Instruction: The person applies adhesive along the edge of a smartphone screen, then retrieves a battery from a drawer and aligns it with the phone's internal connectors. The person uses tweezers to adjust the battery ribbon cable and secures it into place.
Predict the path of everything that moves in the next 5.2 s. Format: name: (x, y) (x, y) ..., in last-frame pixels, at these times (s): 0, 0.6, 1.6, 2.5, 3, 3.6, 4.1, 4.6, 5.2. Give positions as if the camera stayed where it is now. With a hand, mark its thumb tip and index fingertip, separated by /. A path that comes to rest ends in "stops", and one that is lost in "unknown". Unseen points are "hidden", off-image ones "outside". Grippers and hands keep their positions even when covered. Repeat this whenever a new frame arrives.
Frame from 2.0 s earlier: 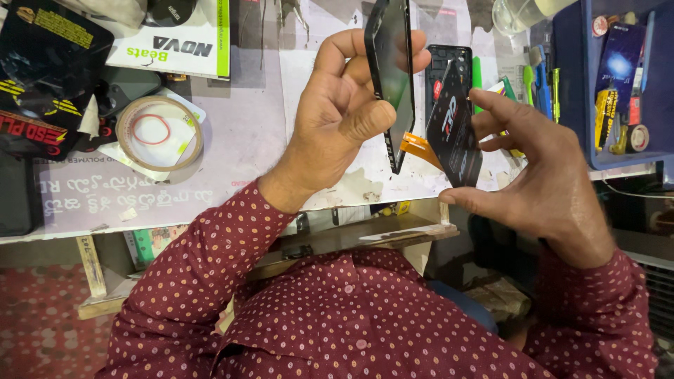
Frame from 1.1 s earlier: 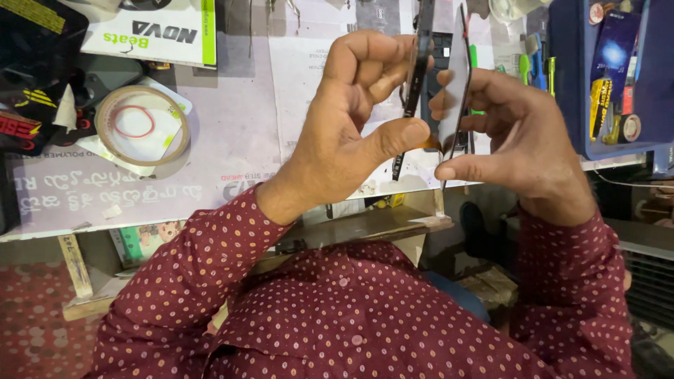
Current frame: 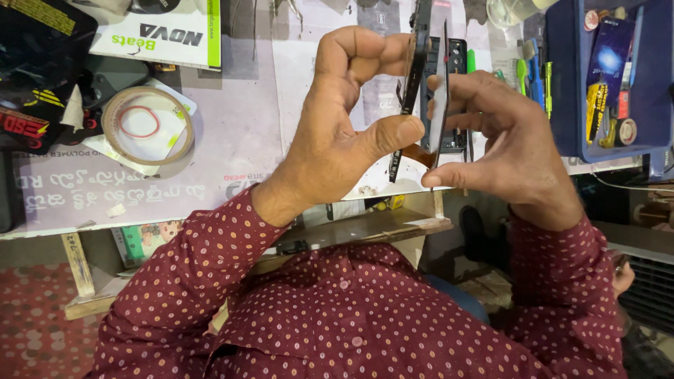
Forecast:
black smartphone body frame: (413, 76) (422, 85) (408, 79) (403, 76) (416, 85) (415, 87) (412, 86) (412, 89) (407, 110)
replacement phone screen with orange ribbon cable: (440, 103) (455, 88) (435, 98) (432, 100) (436, 96) (430, 92) (422, 87) (420, 89) (419, 109)
left hand: (418, 139)/(387, 58) (431, 157)/(396, 65) (418, 142)/(385, 64) (417, 127)/(370, 51) (429, 135)/(383, 61) (427, 138)/(385, 66) (424, 136)/(380, 60) (423, 130)/(387, 50) (415, 142)/(378, 66)
right hand: (425, 184)/(432, 81) (433, 179)/(437, 82) (425, 187)/(432, 81) (426, 182)/(425, 80) (425, 180)/(415, 85) (422, 181)/(416, 75) (416, 180)/(424, 63) (418, 173)/(427, 58) (418, 191)/(432, 70)

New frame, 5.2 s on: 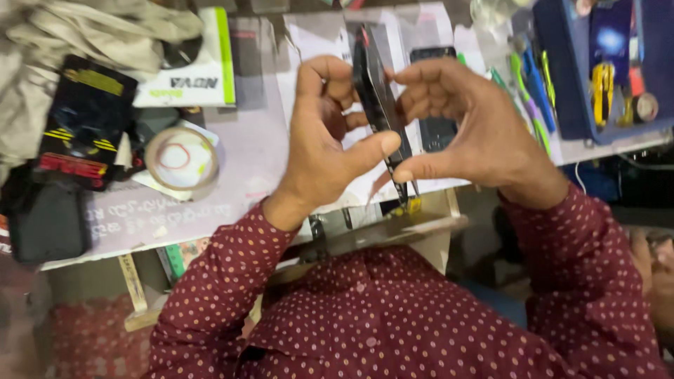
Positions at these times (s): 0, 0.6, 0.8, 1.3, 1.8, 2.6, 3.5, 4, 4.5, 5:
black smartphone body frame: (379, 114) (366, 103) (369, 101) (364, 98) (355, 76) (360, 71) (355, 74) (357, 73) (356, 73) (355, 79)
replacement phone screen with orange ribbon cable: (390, 112) (378, 101) (381, 97) (382, 97) (380, 75) (387, 75) (383, 78) (389, 77) (388, 76) (380, 79)
left hand: (390, 139)/(350, 82) (384, 130)/(335, 78) (390, 130)/(338, 78) (385, 114)/(329, 81) (387, 103)/(318, 72) (396, 109)/(328, 74) (395, 109)/(329, 74) (396, 112)/(329, 71) (394, 110)/(330, 72) (385, 102)/(330, 76)
right hand: (400, 182)/(397, 78) (406, 187)/(394, 91) (406, 184)/(393, 96) (414, 169)/(389, 102) (419, 156)/(393, 100) (419, 134)/(405, 91) (422, 130)/(404, 90) (434, 127)/(411, 90) (436, 129)/(411, 89) (424, 137)/(403, 90)

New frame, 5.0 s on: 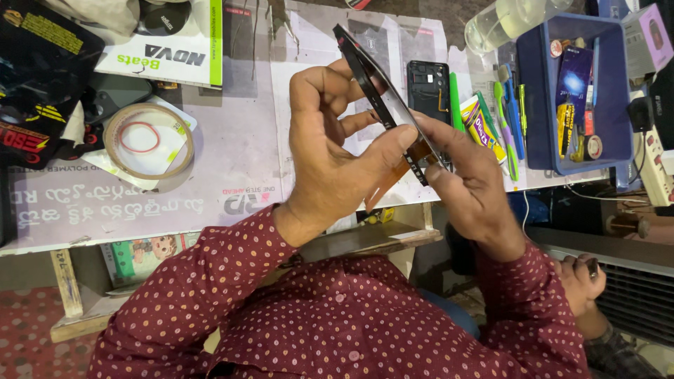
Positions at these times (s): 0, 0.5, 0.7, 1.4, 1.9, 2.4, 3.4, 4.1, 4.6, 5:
black smartphone body frame: (381, 105) (385, 115) (391, 116) (389, 117) (388, 122) (400, 133) (413, 149) (410, 169) (417, 153) (414, 141)
replacement phone screen with orange ribbon cable: (398, 103) (398, 117) (402, 117) (393, 116) (393, 120) (401, 131) (428, 148) (416, 172) (419, 159) (429, 144)
left hand: (410, 136)/(354, 98) (409, 151)/(365, 101) (409, 163)/(370, 99) (398, 163)/(367, 85) (391, 158)/(366, 95) (407, 174)/(383, 107) (419, 147)/(394, 122) (423, 161)/(404, 136) (425, 158)/(411, 126) (424, 148)/(410, 113)
right hand: (435, 169)/(420, 118) (434, 197)/(423, 132) (437, 207)/(431, 135) (435, 217)/(442, 143) (430, 220)/(436, 143) (427, 226)/(431, 147) (450, 206)/(418, 113) (421, 201)/(421, 97) (419, 188)/(431, 89) (440, 175)/(427, 103)

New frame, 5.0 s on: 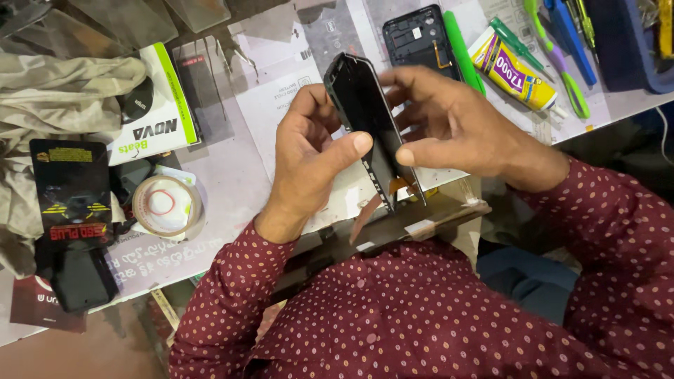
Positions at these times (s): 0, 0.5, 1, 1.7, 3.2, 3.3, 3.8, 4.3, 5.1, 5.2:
black smartphone body frame: (358, 133) (351, 128) (347, 126) (351, 123) (321, 105) (321, 105) (322, 108) stops
replacement phone screen with orange ribbon cable: (382, 126) (387, 114) (399, 103) (388, 111) (372, 87) (369, 86) (365, 82) (353, 91) (340, 103) (343, 105)
left hand: (364, 140)/(350, 102) (350, 126)/(341, 91) (340, 118)/(341, 84) (350, 125)/(338, 79) (342, 156)/(289, 80) (344, 156)/(288, 81) (350, 163)/(290, 87) (357, 165)/(291, 94) (347, 172)/(290, 91) (346, 171)/(290, 83)
right hand: (399, 160)/(372, 78) (422, 149)/(387, 115) (446, 131)/(390, 100) (417, 155)/(387, 105) (389, 165)/(397, 65) (388, 164)/(396, 63) (384, 169)/(391, 74) (380, 171)/(383, 81) (369, 183)/(355, 93) (368, 183)/(352, 95)

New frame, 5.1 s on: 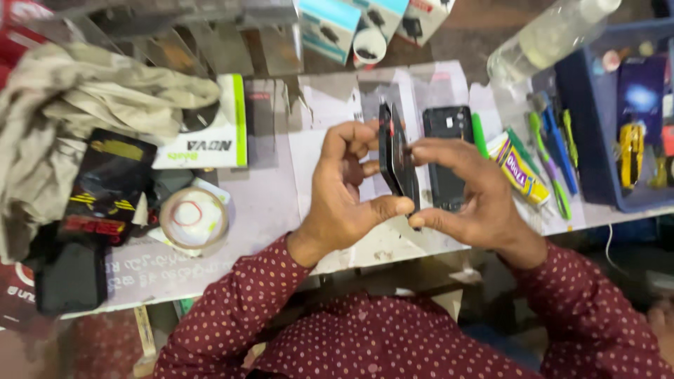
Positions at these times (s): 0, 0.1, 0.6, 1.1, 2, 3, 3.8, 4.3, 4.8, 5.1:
black smartphone body frame: (394, 158) (396, 160) (398, 161) (410, 158) (504, 166) (401, 149) (403, 177) (420, 183) stops
replacement phone screen with orange ribbon cable: (403, 158) (406, 160) (408, 160) (414, 158) (503, 170) (407, 146) (403, 177) (420, 186) stops
left hand: (407, 210)/(370, 140) (407, 209)/(373, 135) (409, 210)/(378, 137) (427, 196)/(394, 123) (450, 140)/(428, 164) (420, 176)/(413, 137) (399, 184)/(411, 162) (410, 195)/(418, 173) (410, 195)/(413, 178) (413, 195)/(415, 180)
right hand: (411, 225)/(418, 153) (411, 225)/(416, 154) (413, 227)/(412, 158) (420, 216)/(421, 148) (528, 226)/(512, 204) (407, 196)/(418, 144) (441, 168)/(435, 150) (437, 180)/(443, 168) (428, 192)/(437, 171) (427, 191)/(436, 174)

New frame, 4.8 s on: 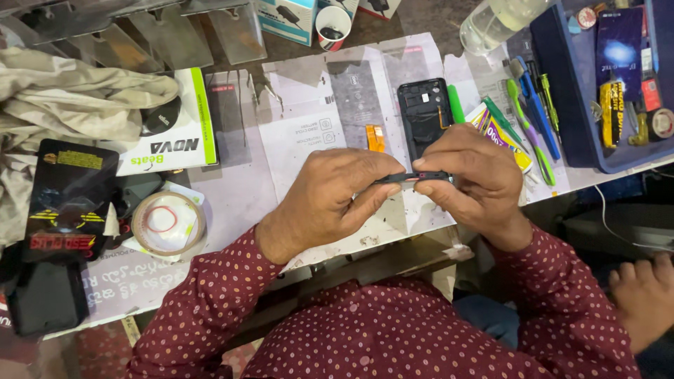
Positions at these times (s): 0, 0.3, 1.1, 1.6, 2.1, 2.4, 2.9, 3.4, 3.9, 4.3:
black smartphone body frame: (409, 179) (411, 180) (391, 175) (397, 181) (372, 162) (363, 152) (368, 154) (373, 138) (369, 134) (356, 132)
replacement phone screen with orange ribbon cable: (409, 182) (411, 183) (391, 179) (397, 184) (372, 162) (363, 152) (368, 154) (373, 138) (369, 134) (356, 132)
left hand: (396, 192)/(398, 174) (399, 193)/(399, 176) (375, 167)/(375, 153) (360, 157)/(363, 144) (320, 128)/(324, 112) (304, 115)/(312, 106) (307, 117)/(318, 102) (364, 152)/(367, 123) (368, 149)/(367, 125) (352, 134)/(353, 122)
right hand: (415, 186)/(424, 164) (414, 186)/(422, 167) (400, 189)/(417, 162) (398, 178)/(408, 150) (395, 184)/(405, 146) (398, 178)/(407, 168) (404, 172)/(404, 171) (415, 154)/(404, 149) (412, 163)/(401, 157) (402, 212)/(401, 175)

